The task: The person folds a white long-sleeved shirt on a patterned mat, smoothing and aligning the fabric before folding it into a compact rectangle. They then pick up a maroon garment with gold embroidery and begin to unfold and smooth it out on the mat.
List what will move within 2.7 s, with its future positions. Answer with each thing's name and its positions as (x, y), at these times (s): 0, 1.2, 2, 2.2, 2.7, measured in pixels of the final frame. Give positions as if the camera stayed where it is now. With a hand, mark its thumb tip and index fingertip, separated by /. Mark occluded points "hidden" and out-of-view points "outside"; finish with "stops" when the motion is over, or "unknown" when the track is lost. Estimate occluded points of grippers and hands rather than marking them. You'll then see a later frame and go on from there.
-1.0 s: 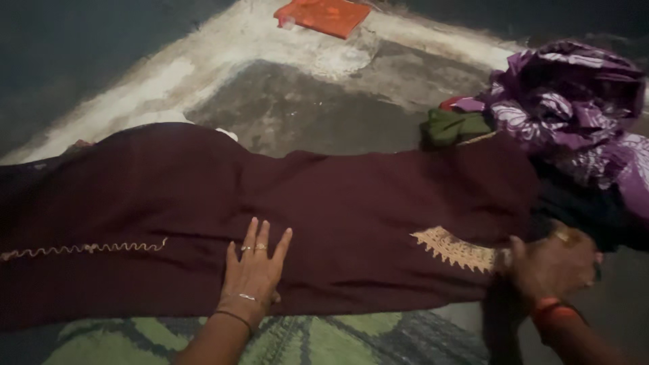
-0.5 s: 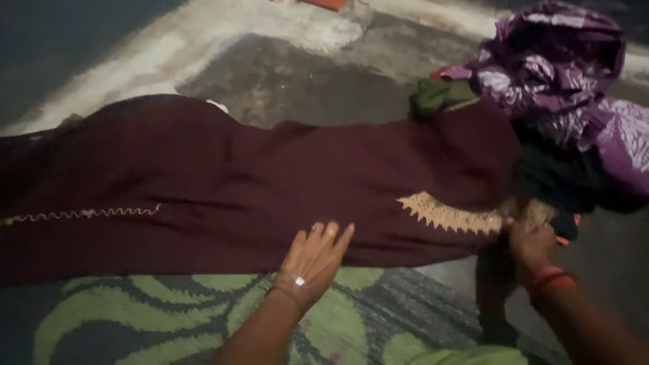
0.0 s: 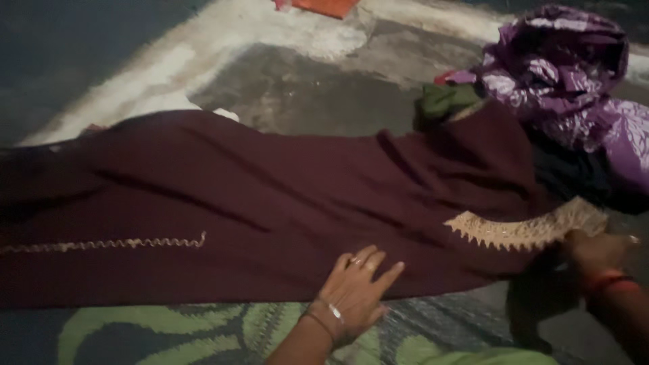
maroon garment with gold embroidery: (299, 218) (285, 208) (307, 218) (310, 220) (289, 239)
left hand: (383, 309)/(398, 264) (319, 208)/(312, 180) (302, 166)/(300, 151) (284, 165)/(291, 163) (267, 212)/(275, 204)
right hand: (573, 236)/(592, 231) (462, 144)/(457, 116) (507, 142)/(499, 122) (524, 173)/(513, 137) (538, 228)/(523, 204)

